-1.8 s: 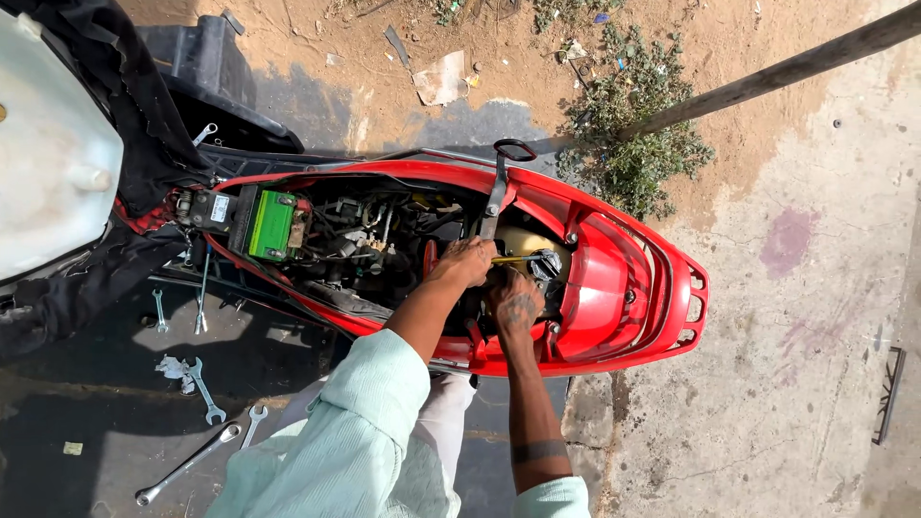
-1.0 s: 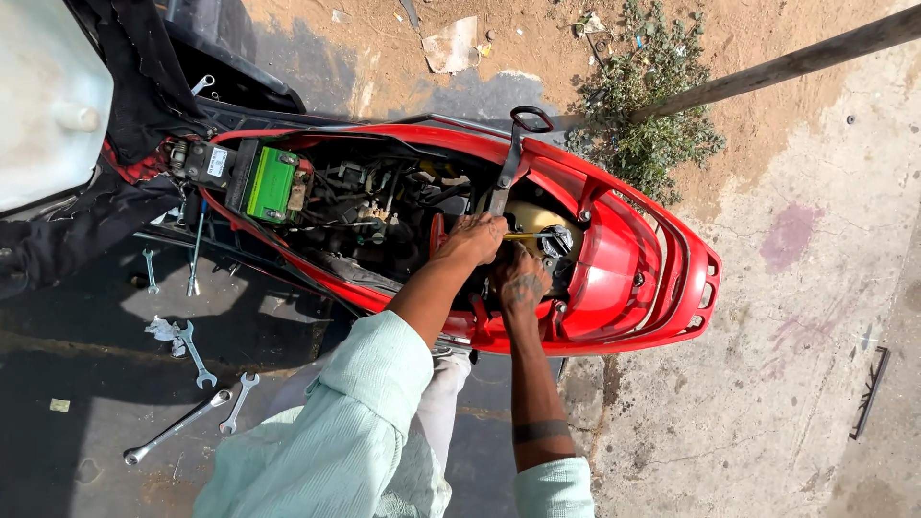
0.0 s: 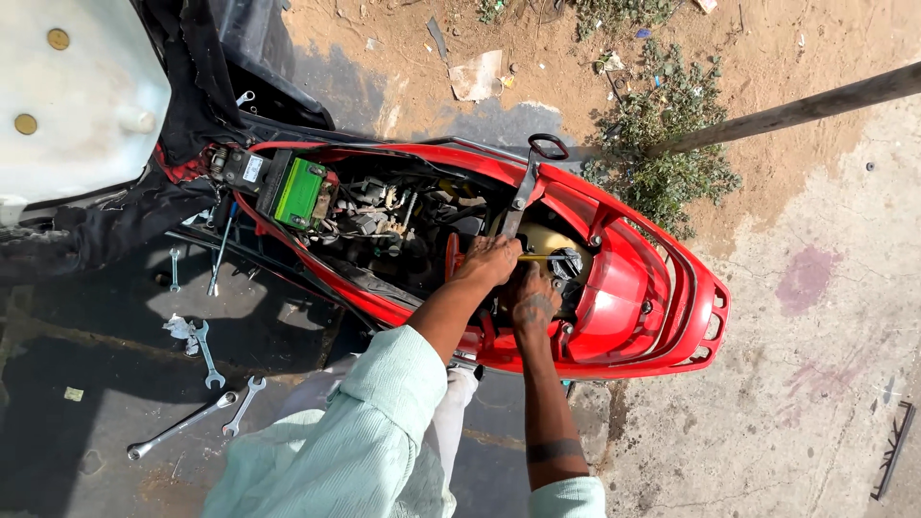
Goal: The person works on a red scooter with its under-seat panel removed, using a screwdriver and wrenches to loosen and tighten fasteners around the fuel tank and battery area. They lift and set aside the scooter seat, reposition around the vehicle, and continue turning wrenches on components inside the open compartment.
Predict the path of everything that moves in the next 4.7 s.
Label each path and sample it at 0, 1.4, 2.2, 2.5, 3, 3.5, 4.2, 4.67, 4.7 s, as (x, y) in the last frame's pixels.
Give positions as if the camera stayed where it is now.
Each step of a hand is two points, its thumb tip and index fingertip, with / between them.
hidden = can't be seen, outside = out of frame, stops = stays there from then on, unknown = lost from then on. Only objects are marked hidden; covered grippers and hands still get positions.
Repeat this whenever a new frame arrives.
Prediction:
left hand: (506, 252)/(509, 252) (506, 253)/(507, 255) (507, 265)/(518, 254) (510, 260)/(514, 250) (508, 258)/(521, 240) (522, 263)/(529, 247) (512, 263)/(516, 254) (525, 256)/(526, 245) (523, 256)/(522, 246)
right hand: (513, 274)/(525, 272) (519, 265)/(525, 273) (514, 273)/(526, 281) (515, 272)/(525, 275) (525, 267)/(530, 272) (529, 268)/(531, 264) (519, 271)/(533, 268) (533, 267)/(533, 264) (534, 268)/(533, 264)

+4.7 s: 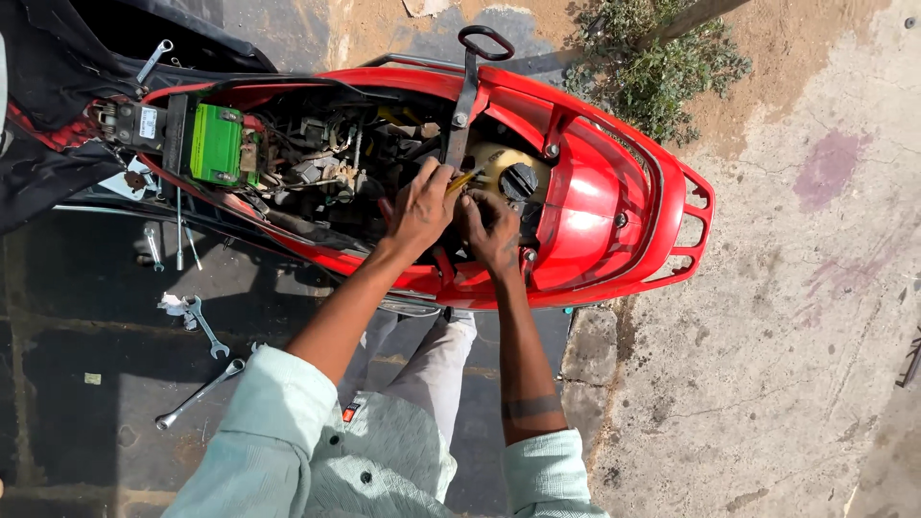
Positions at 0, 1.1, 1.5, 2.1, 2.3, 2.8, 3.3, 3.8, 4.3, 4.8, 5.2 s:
yellow screwdriver with orange T-handle: (458, 183) (262, 238) (267, 256) (474, 305) (739, 274) (815, 160) outside outside outside outside outside
left hand: (454, 187)/(452, 176) (337, 237)/(331, 227) (354, 258)/(354, 249) (520, 298)/(516, 280) (748, 291)/(726, 278) (805, 191)/(774, 184) outside outside outside outside outside
right hand: (466, 199)/(469, 195) (353, 280)/(367, 265) (351, 277)/(365, 266) (555, 291)/(547, 286) (761, 286)/(745, 277) (807, 192)/(794, 170) outside outside outside outside outside

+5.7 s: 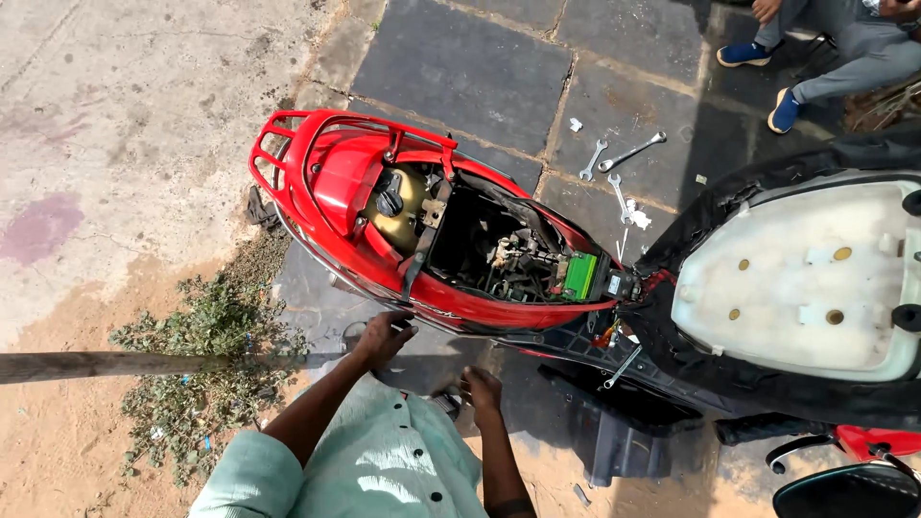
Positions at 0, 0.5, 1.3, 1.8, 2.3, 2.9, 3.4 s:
small T-handle socket wrench: hidden hidden (455, 178) (402, 179) (393, 164) (405, 162) (457, 185)
left hand: (414, 330)/(411, 317) (419, 169)/(430, 129) (415, 153)/(413, 147) (407, 153)/(405, 146) (407, 152)/(405, 136) (402, 162)/(403, 151) (406, 176)/(415, 134)
right hand: (466, 369)/(465, 369) (430, 230)/(445, 218) (474, 184)/(470, 183) (398, 179)/(401, 172) (386, 169)/(390, 168) (386, 169)/(393, 165) (464, 182)/(454, 182)

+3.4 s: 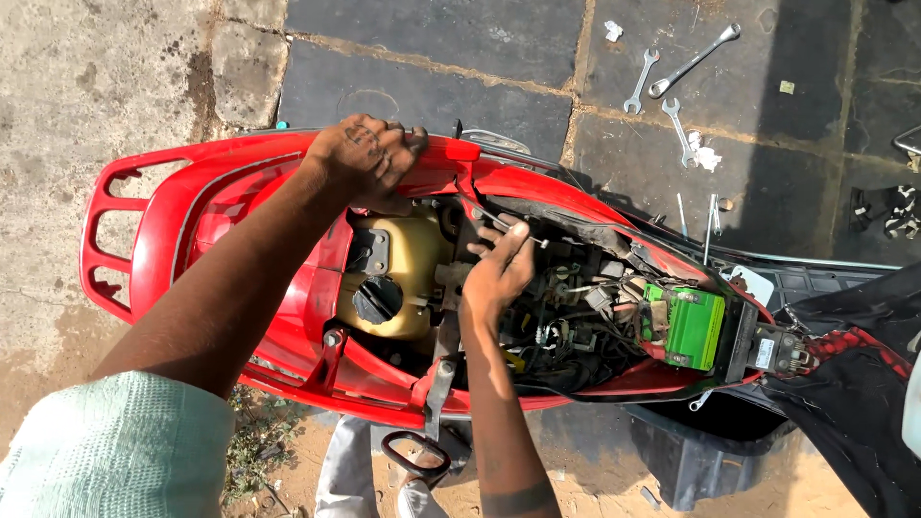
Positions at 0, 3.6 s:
left hand: (407, 213)/(410, 127) (557, 486)/(585, 459)
right hand: (522, 225)/(499, 216) (622, 373)/(628, 366)

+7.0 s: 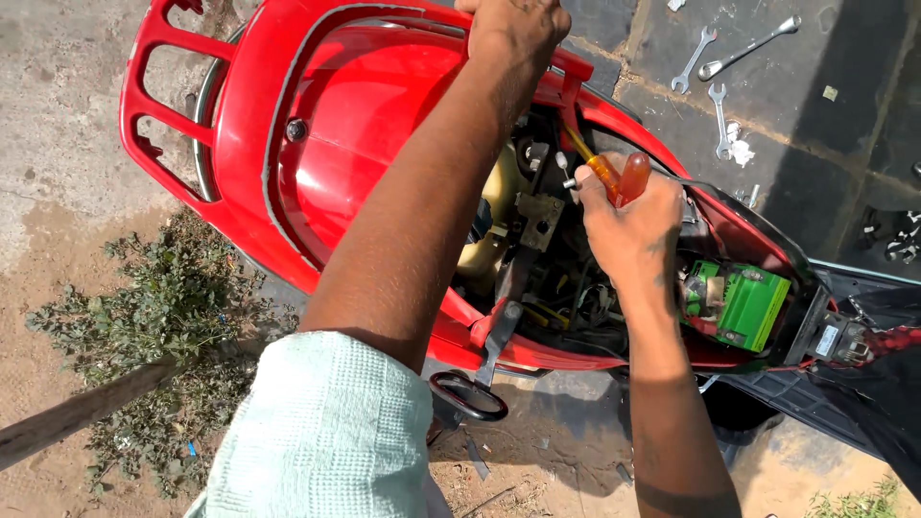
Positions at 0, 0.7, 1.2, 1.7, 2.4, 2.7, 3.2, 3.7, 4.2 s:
yellow screwdriver with orange T-handle: (593, 161) (604, 141) (600, 128) (608, 274) (539, 382) (532, 401) (505, 450) (592, 402) (572, 429)
right hand: (583, 174)/(591, 171) (594, 131)/(596, 156) (586, 130)/(590, 126) (606, 297)/(613, 278) (548, 416)/(552, 396) (529, 439)/(541, 420) (520, 489)/(517, 471) (633, 427)/(627, 427) (585, 484)/(582, 479)

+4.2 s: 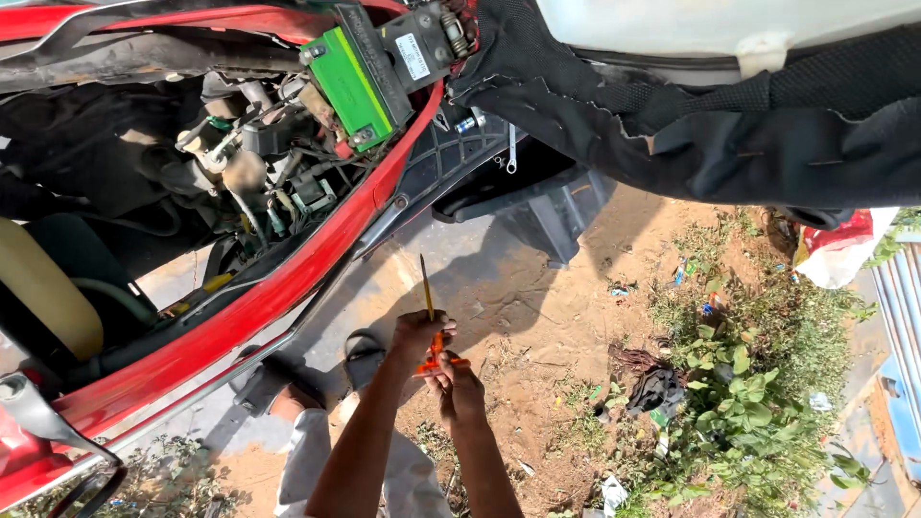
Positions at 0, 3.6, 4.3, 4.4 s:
yellow screwdriver with orange T-handle: (430, 309) (458, 74) stops
brown scooter seat with white underside: (727, 72) (43, 141) (432, 246) (432, 246)
long silver wrench: hidden (470, 44) (474, 70) (476, 74)
right hand: (448, 355)/(447, 350) (476, 149)/(472, 155) (487, 96)/(486, 87) (486, 95)/(487, 86)

